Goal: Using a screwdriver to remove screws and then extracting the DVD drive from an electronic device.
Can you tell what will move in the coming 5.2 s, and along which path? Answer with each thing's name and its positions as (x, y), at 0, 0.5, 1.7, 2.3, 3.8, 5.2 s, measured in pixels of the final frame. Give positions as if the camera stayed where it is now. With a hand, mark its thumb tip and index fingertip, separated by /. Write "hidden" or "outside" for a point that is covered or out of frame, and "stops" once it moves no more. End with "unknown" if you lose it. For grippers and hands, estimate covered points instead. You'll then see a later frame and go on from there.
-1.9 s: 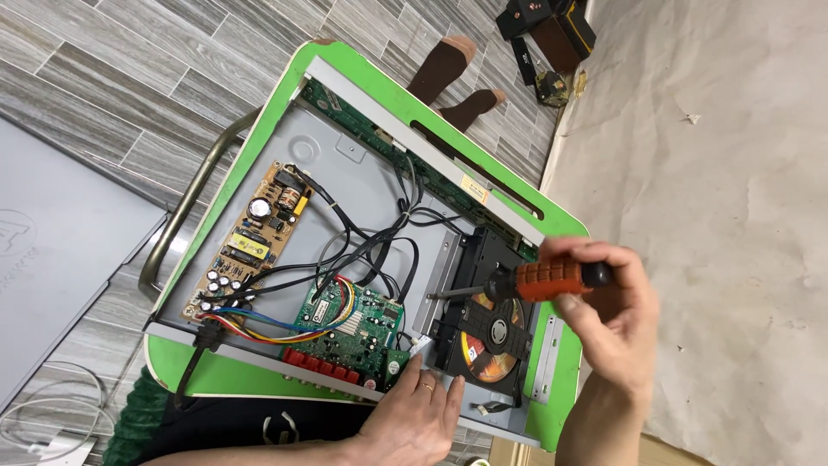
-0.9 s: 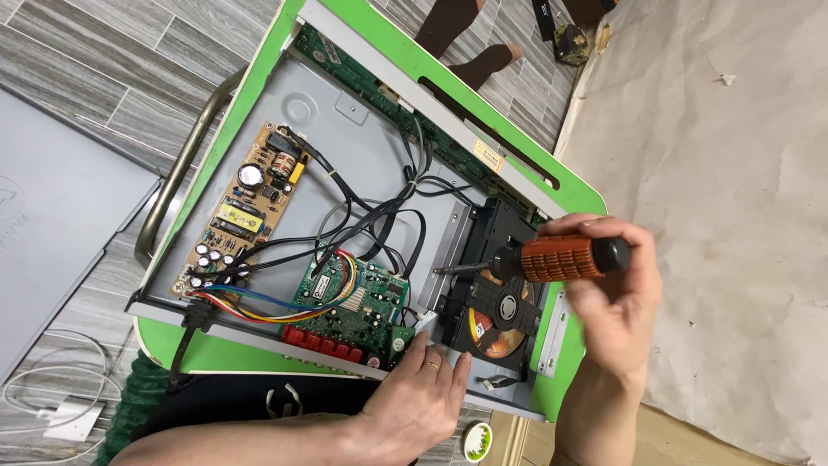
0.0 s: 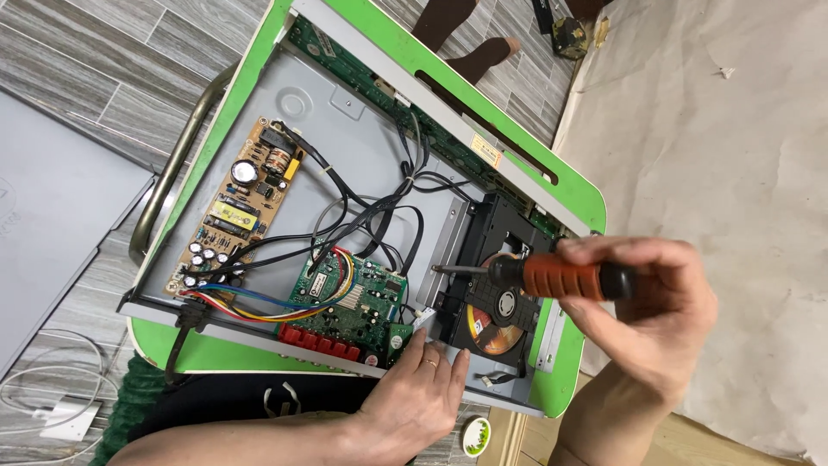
orange and black screwdriver: (538, 276) (543, 258) (542, 225) (576, 269) (514, 254) (523, 261)
right hand: (566, 302)/(621, 260) (578, 256)/(600, 232) (645, 180)/(583, 183) (457, 294)/(463, 274) (440, 261)/(444, 273) (445, 266)/(452, 275)

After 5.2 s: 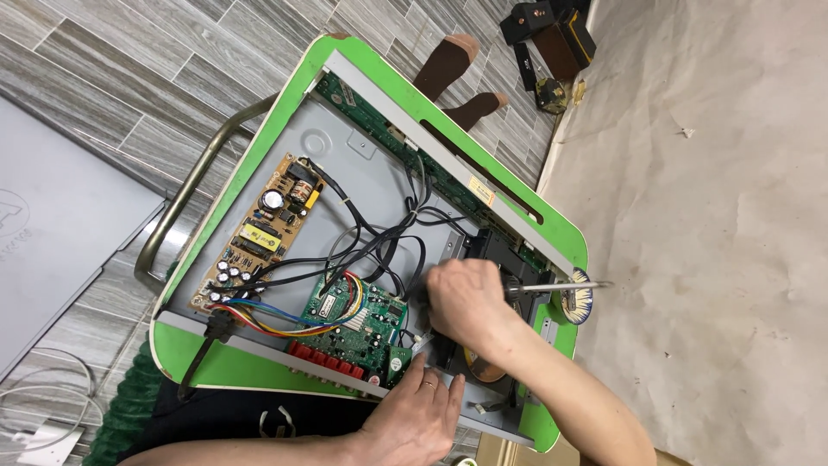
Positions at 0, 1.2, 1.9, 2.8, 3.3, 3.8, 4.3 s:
orange and black screwdriver: (515, 289) (530, 296) (530, 295) (553, 302) (566, 301) (554, 289) (555, 291)
left hand: (450, 410)/(461, 377) (442, 403)/(460, 377) (445, 402)/(460, 375) (467, 323)/(498, 266) (508, 317)/(520, 287) (522, 315)/(523, 292) (519, 315)/(514, 290)
right hand: (443, 292)/(449, 300) (620, 285)/(591, 282) (620, 285)/(589, 281) (558, 324)/(578, 292) (578, 314)/(583, 287) (549, 304)/(583, 278) (566, 309)/(580, 256)

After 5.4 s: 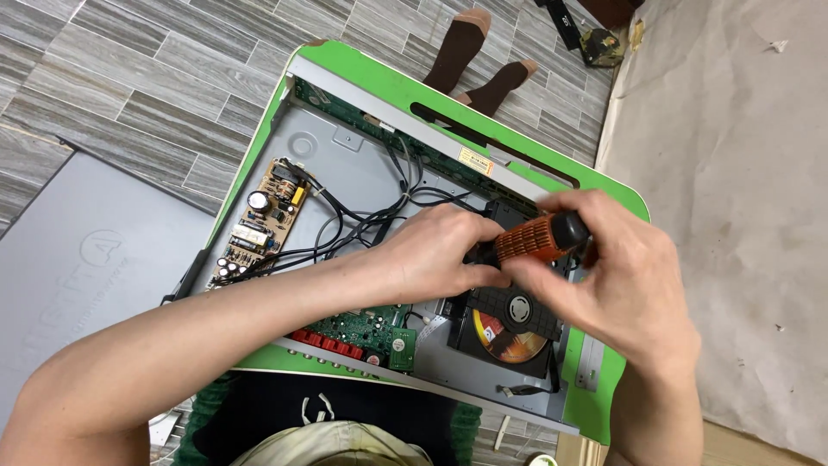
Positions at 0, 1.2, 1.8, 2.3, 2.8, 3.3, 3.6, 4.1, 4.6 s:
orange and black screwdriver: (523, 243) (531, 257) (533, 253) (618, 258) (811, 355) (794, 410) (802, 356) (739, 326) (553, 190)
left hand: (508, 282)/(506, 252) (509, 289)/(524, 242) (497, 299)/(510, 243) (460, 293)/(477, 263) (556, 274)/(554, 276) (611, 265)/(620, 256) (580, 303)/(578, 308) (446, 406)/(436, 327) (437, 392)/(446, 313)
right hand: (509, 261)/(542, 209) (539, 273)/(540, 228) (544, 269)/(551, 228) (654, 270)/(680, 222) outside outside outside (823, 336)/(800, 309) (579, 164)/(626, 147)

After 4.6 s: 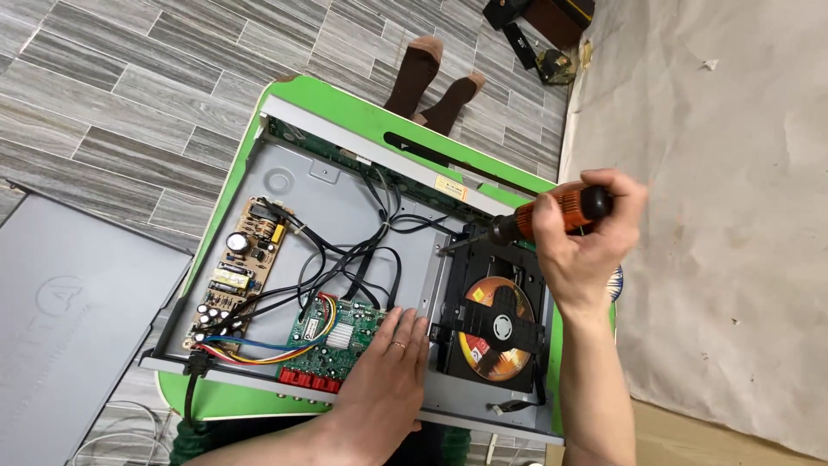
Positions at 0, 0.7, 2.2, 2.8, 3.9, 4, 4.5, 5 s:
orange and black screwdriver: (528, 221) (527, 218) (521, 220) (531, 219) (524, 210) (530, 214) (520, 216) (505, 203)
left hand: (429, 420)/(432, 339) (432, 402)/(432, 342) (427, 425)/(431, 340) (428, 425)/(431, 339) (433, 416)/(434, 338) (433, 399)/(436, 339) (430, 385)/(435, 337) (425, 385)/(434, 338)
right hand: (549, 197)/(590, 181) (547, 189)/(584, 179) (513, 197)/(560, 193) (528, 218)/(564, 185) (592, 181)/(561, 154) (597, 184)/(578, 172) (549, 193)/(557, 180) (538, 186)/(548, 168)

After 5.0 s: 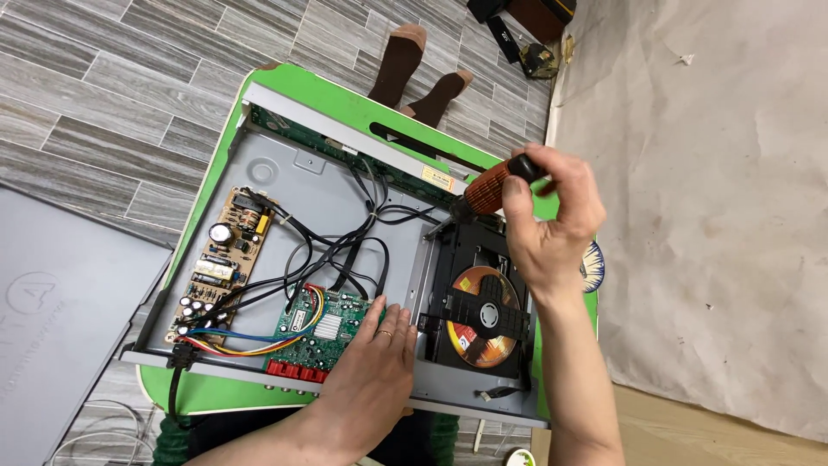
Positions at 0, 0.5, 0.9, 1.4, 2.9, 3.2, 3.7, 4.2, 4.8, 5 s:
right hand: (519, 175)/(528, 157) (525, 194)/(506, 166) (516, 191)/(515, 153) (508, 173)/(520, 170) (512, 185)/(524, 161) (516, 183)/(527, 150) (526, 173)/(533, 133) (525, 192)/(530, 137) (532, 189)/(533, 136) (509, 171)/(524, 137)

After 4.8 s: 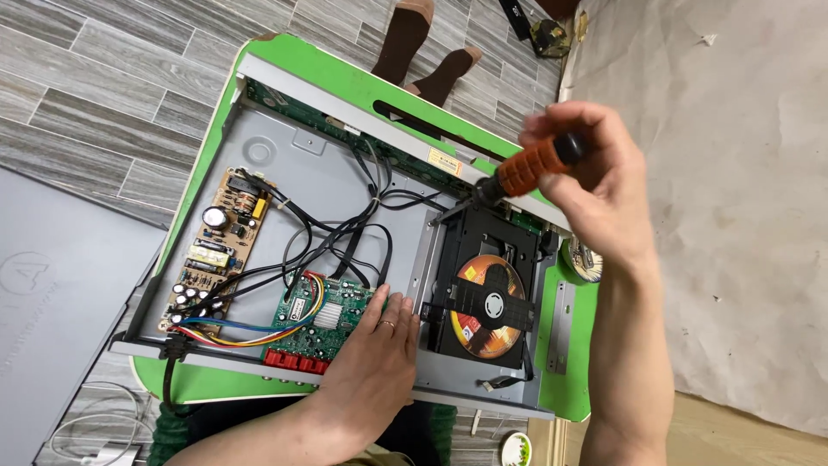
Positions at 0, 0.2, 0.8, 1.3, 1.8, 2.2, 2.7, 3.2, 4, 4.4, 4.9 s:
orange and black screwdriver: (512, 177) (511, 173) (510, 168) (510, 171) (512, 168) (503, 171) (500, 165) (514, 165) (518, 165) (521, 155) (516, 164)
right hand: (548, 175)/(552, 117) (524, 154)/(542, 117) (530, 157)/(550, 111) (527, 162)/(557, 109) (537, 160)/(554, 124) (510, 147)/(553, 119) (513, 141)/(545, 120) (562, 151)/(566, 119) (553, 127)/(560, 124) (591, 121)/(558, 104) (530, 133)/(550, 123)

